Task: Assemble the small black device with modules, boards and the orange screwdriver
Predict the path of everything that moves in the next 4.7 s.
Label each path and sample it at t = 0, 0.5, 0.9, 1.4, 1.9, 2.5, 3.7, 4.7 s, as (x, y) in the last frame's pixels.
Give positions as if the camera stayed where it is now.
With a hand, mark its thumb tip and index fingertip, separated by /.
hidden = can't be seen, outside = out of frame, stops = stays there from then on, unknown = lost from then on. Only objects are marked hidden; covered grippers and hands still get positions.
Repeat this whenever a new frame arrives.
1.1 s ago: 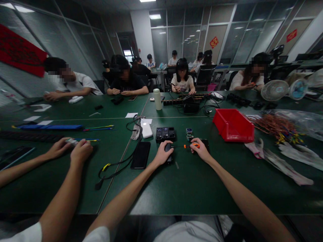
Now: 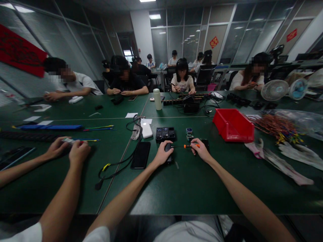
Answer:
small black device: (169, 151) (169, 151) (169, 151) (169, 151) (169, 151) (169, 151) (169, 151) (176, 151)

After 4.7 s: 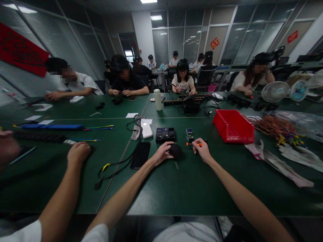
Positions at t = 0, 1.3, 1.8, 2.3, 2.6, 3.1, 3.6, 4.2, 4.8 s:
small black device: (175, 151) (167, 141) (170, 143) (167, 145) stops
left hand: (171, 147)/(174, 143) (162, 140)/(170, 142) (167, 144)/(172, 144) stops

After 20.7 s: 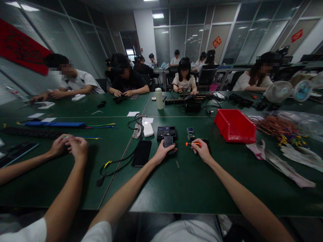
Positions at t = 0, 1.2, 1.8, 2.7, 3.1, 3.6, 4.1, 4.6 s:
small black device: (169, 145) (169, 145) (168, 145) (169, 145) (170, 145) (169, 145) (148, 131) (152, 130)
left hand: (173, 146)/(170, 141) (173, 146)/(171, 141) (172, 145)/(172, 142) (173, 146)/(171, 141) (174, 146)/(171, 141) (173, 145)/(170, 140) (152, 129)/(149, 127) (158, 130)/(151, 127)

